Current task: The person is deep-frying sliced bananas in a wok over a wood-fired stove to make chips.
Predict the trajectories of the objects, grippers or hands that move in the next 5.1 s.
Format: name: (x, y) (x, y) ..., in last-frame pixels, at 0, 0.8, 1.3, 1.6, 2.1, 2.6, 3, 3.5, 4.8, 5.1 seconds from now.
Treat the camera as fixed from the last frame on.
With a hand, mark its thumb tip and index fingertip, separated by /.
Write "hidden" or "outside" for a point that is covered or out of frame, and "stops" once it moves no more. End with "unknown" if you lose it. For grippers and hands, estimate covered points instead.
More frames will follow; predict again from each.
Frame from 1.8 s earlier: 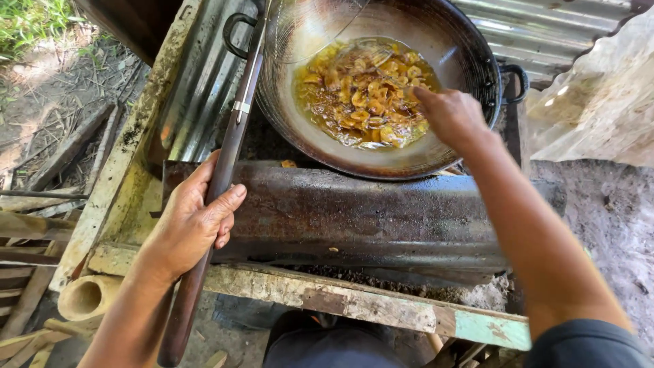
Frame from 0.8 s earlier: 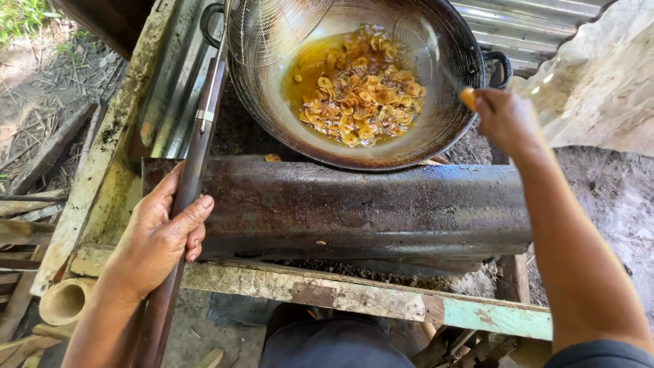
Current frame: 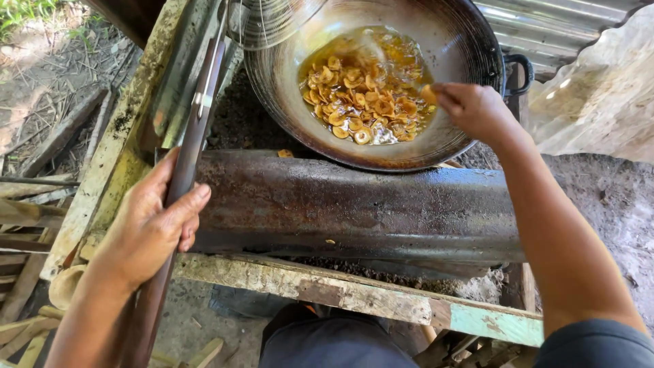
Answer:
large wire strainer with dark wooden handle: (201, 104) (256, 67) (259, 86) (253, 74) (305, 112) (291, 143) (276, 150) (248, 119) (336, 144) (335, 154)
small wire skimmer with orange handle: (411, 80) (387, 105) (434, 128) (465, 96) (470, 106) (401, 123) (419, 99) (448, 156) (417, 111) (433, 57)
batch of golden fried banana chips: (362, 98) (362, 98) (422, 114) (409, 110) (406, 116) (367, 104) (319, 126) (311, 80) (394, 106) (383, 110)
left hand: (207, 190)/(201, 145) (248, 141)/(225, 96) (247, 150)/(236, 115) (245, 124)/(237, 97) (323, 150)/(297, 147) (306, 162)/(309, 176) (253, 153)/(275, 161) (213, 133)/(246, 132) (346, 148)/(353, 163) (343, 150)/(357, 165)
right hand: (442, 96)/(439, 90) (431, 133)/(415, 114) (521, 150)/(478, 136) (537, 126)/(517, 108) (487, 126)/(486, 130) (412, 152)/(414, 135) (465, 148)/(456, 121) (545, 192)/(530, 171) (445, 146)/(442, 128) (461, 90)/(457, 76)

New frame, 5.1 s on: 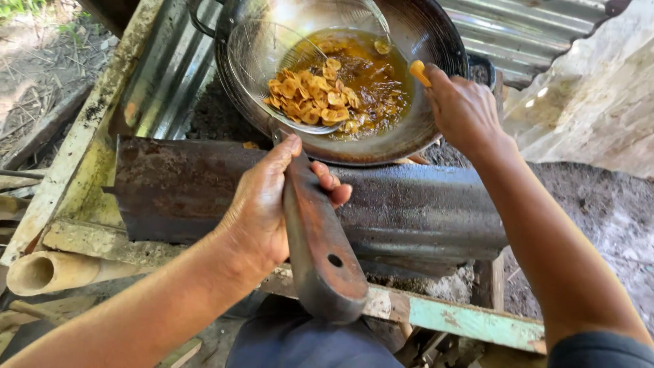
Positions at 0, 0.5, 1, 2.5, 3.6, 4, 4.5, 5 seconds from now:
large wire strainer with dark wooden handle: (284, 141) (272, 127) (267, 133) (253, 131) (302, 142) (246, 117) (234, 101) (228, 84)
small wire skimmer with orange handle: (402, 54) (407, 55) (442, 104) (350, 104) (486, 152) (462, 154) (398, 127) (434, 101)
batch of golden fried banana chips: (311, 94) (312, 84) (314, 100) (271, 74) (337, 65) (285, 45) (280, 23) (274, 21)
left hand: (292, 137)/(307, 153) (275, 135)/(284, 156) (272, 154)/(274, 163) (250, 151)/(257, 161) (264, 173)/(286, 185) (198, 149)/(255, 137) (169, 128)/(222, 133) (164, 110)/(211, 121)
right hand: (428, 88)/(426, 73) (456, 76)/(436, 64) (474, 133)/(473, 122) (374, 150)/(374, 121) (484, 243)/(480, 215) (519, 212)/(527, 188) (432, 167)/(437, 149) (459, 137)/(465, 125)

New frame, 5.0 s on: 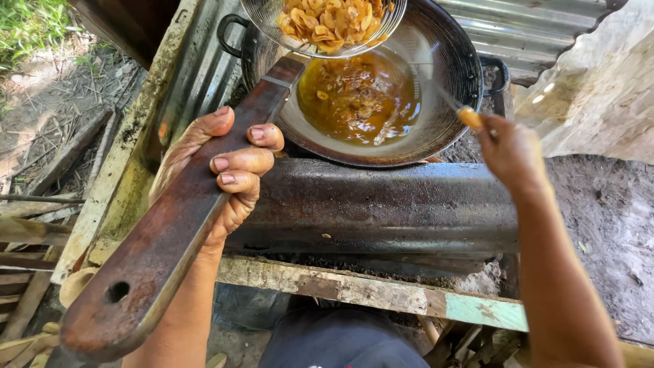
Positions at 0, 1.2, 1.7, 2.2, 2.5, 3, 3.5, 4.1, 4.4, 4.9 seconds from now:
large wire strainer with dark wooden handle: (275, 84) (278, 103) (304, 125) (300, 128) (305, 120) (281, 121) (310, 136) (288, 135) (285, 134) (296, 124)
small wire skimmer with orange handle: (448, 98) (486, 99) (428, 43) (461, 75) (411, 87) (446, 96) (419, 48) (468, 100) (477, 114) (394, 98)
batch of golden fried banana chips: (332, 19) (319, 34) (347, 68) (352, 64) (362, 49) (337, 50) (359, 78) (342, 77) (337, 76) (349, 72)
left hand: (220, 110)/(259, 120) (239, 127)/(277, 121) (266, 143)/(302, 143) (251, 148)/(294, 148) (248, 136)/(282, 151) (227, 145)/(270, 149) (267, 155)/(299, 163) (239, 153)/(283, 156) (235, 151)/(270, 161) (247, 144)/(281, 157)
right hand: (475, 130)/(480, 119) (556, 119)/(547, 119) (471, 100)/(465, 69) (484, 90)/(486, 82) (434, 98)/(430, 98) (506, 107)/(493, 109) (455, 97)/(453, 69) (492, 174)/(501, 145) (501, 157)/(510, 139) (419, 111)/(416, 106)

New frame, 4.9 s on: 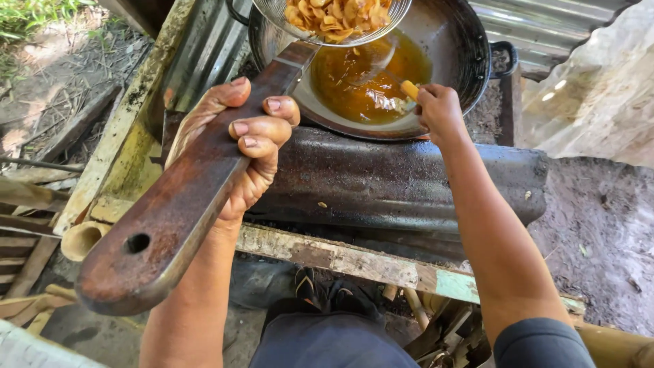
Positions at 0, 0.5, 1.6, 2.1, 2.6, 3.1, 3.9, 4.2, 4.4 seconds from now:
large wire strainer with dark wooden handle: (286, 65) (294, 65) (310, 68) (304, 50) (309, 41) (295, 35) (301, 61) (330, 87) (345, 101)
small wire skimmer with orange handle: (394, 78) (433, 87) (428, 71) (385, 92) (396, 96) (372, 103) (550, 34) (490, 28) (515, 74)
batch of golden fried banana chips: (337, 15) (350, 18) (361, 7) outside outside outside outside (378, 28) (392, 35)
left hand: (239, 81)/(271, 98) (241, 77)/(266, 98) (263, 81)/(286, 101) (260, 62)/(294, 75) (264, 51)/(297, 68) (253, 47)/(281, 64) (266, 71)/(286, 88) (292, 102)/(313, 117) (306, 117)/(330, 132)
right hand: (418, 91)/(416, 87) (485, 111)/(472, 106) (448, 103)/(453, 89) (414, 116)/(413, 107) (443, 121)/(431, 118) (419, 122)/(407, 122) (574, 108)/(580, 89) (504, 114)/(521, 79) (494, 165)/(516, 140)

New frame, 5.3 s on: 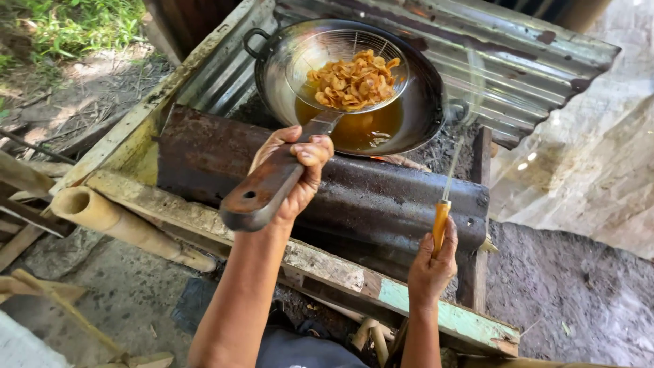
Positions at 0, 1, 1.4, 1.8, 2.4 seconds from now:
large wire strainer with dark wooden handle: (321, 123) (308, 115) (304, 107) (305, 97) (313, 92)
small wire skimmer with orange handle: (453, 169) (370, 126) (379, 118) (358, 105) (385, 129)
batch of golden fried banana chips: (354, 81) (339, 66) (340, 60) (337, 53) (353, 58)
left hand: (294, 129)/(310, 138) (283, 125)/(300, 136) (279, 114)/(296, 125) (278, 106)/(296, 115) (282, 92)/(296, 104)
right hand: (427, 234)/(442, 217) (391, 136)/(390, 133) (415, 136)/(404, 135) (371, 114)/(370, 114) (438, 143)/(427, 146)

